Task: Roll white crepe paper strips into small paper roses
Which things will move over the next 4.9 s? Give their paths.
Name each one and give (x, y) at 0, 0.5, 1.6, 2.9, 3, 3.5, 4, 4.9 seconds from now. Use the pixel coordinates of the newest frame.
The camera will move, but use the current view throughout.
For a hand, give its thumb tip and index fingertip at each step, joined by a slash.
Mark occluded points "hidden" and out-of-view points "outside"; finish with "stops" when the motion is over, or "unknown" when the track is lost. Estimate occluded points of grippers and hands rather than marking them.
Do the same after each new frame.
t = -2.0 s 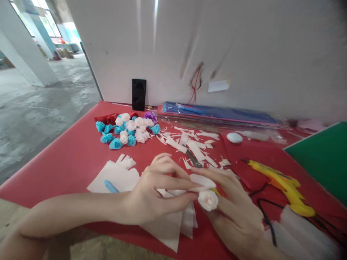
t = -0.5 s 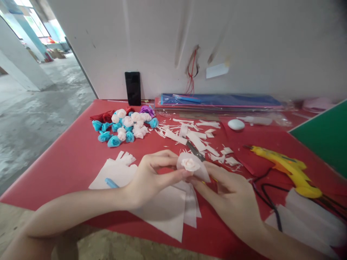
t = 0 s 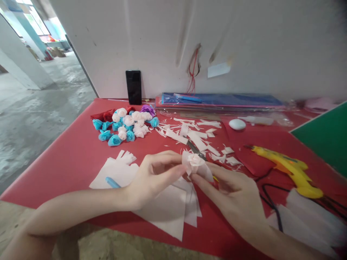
white crepe paper rose: (194, 164) (198, 171) (197, 178) (192, 173) (191, 173) (189, 177) (180, 185) (177, 188)
left hand: (189, 165)/(195, 175) (194, 178)/(193, 178) (197, 184)/(201, 181) (195, 178)/(192, 184) (195, 178)/(193, 184) (196, 185)/(192, 187) (191, 194)/(188, 189) (190, 197)/(186, 193)
right hand: (193, 174)/(191, 181) (191, 178)/(195, 195) (188, 190)/(189, 206) (187, 185)/(181, 196) (187, 184)/(181, 196) (192, 186)/(192, 207) (199, 184)/(192, 194) (216, 207)/(192, 204)

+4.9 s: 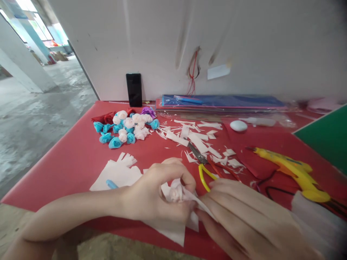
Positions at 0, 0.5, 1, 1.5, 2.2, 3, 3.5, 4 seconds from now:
white crepe paper rose: (177, 192) (179, 198) (181, 205) (182, 195) (177, 180) (185, 182) (183, 180) (191, 179)
left hand: (191, 201)/(186, 197) (192, 203)/(189, 203) (190, 203)/(190, 209) (184, 197)/(188, 199) (181, 184)/(182, 180) (183, 188)/(188, 181) (185, 190)/(182, 182) (200, 203)/(197, 174)
right hand: (217, 211)/(192, 208) (220, 215)/(192, 207) (214, 206)/(194, 206) (230, 201)/(193, 197) (206, 191)/(189, 178) (216, 185)/(192, 189) (215, 191)/(192, 184) (216, 190)/(195, 189)

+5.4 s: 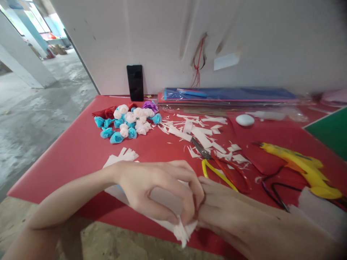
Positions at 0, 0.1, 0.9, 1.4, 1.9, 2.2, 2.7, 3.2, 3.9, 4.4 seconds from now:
white crepe paper rose: (184, 231) (184, 231) (192, 233) (191, 234) (185, 231) (194, 235) (192, 233) (188, 212) (188, 200) (186, 203)
left hand: (182, 222)/(182, 225) (182, 222)/(182, 225) (184, 221)/(184, 221) (190, 225)/(187, 223) (190, 223)/(186, 223) (191, 219)/(193, 224) (197, 229)/(191, 230) (193, 225)/(189, 206) (188, 200)/(185, 191) (187, 203)/(185, 196)

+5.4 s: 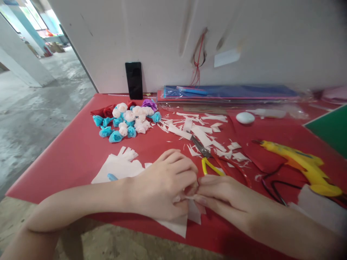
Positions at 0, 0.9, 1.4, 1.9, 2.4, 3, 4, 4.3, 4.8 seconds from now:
white crepe paper rose: (185, 197) (178, 196) (195, 212) (199, 233) (211, 210) (215, 193) (206, 166) stops
left hand: (185, 192)/(187, 194) (187, 190)/(185, 196) (193, 186)/(194, 193) (189, 217)/(191, 222) (199, 197)/(197, 201) (200, 179)/(200, 184) (205, 172)/(196, 171) (195, 167)/(192, 168) (195, 168)/(193, 168)
right hand: (199, 197)/(187, 197) (198, 194)/(200, 215) (209, 186)/(197, 194) (211, 195)/(197, 200) (214, 186)/(198, 189) (203, 176)/(198, 186) (197, 177)/(195, 191) (195, 171)/(191, 185) (192, 174)/(191, 182)

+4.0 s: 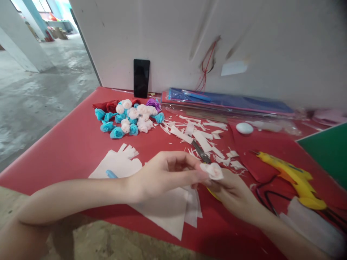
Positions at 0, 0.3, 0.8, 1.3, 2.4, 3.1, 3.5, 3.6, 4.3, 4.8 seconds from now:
white crepe paper rose: (213, 171) (210, 168) (211, 169) (212, 172) (211, 174) (211, 175) (210, 178) (209, 178) (211, 185) (220, 199)
left hand: (215, 177)/(203, 175) (202, 171)/(199, 172) (202, 172)/(200, 172) (209, 172)/(199, 174) (203, 172)/(199, 179) (210, 182)/(206, 169) (210, 184)/(210, 187) (209, 183)/(210, 189) (209, 183)/(222, 209) (204, 172)/(212, 189)
right hand: (203, 181)/(197, 194) (200, 175)/(194, 188) (196, 177)/(194, 186) (196, 181)/(196, 198) (202, 189)/(203, 212) (199, 191)/(198, 210) (188, 186)/(178, 197) (186, 187)/(175, 193) (193, 193)/(182, 197) (198, 196)/(192, 215)

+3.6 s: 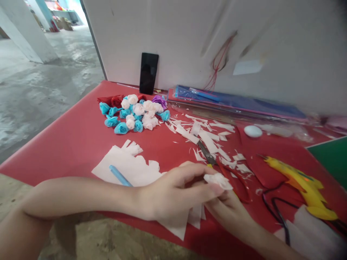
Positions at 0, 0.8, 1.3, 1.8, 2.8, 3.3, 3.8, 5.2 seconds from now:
white crepe paper rose: (219, 181) (222, 189) (232, 204) (242, 231) (228, 224) (220, 226) (213, 223) (226, 216)
left hand: (221, 186)/(221, 193) (222, 187)/(236, 215) (219, 175)/(224, 193) (233, 208)/(229, 219) (229, 205)/(240, 224) (225, 210)/(221, 217) (209, 209)/(211, 216) (223, 198)/(223, 207)
right hand: (193, 188)/(181, 193) (201, 195)/(188, 198) (206, 199)/(197, 217) unknown

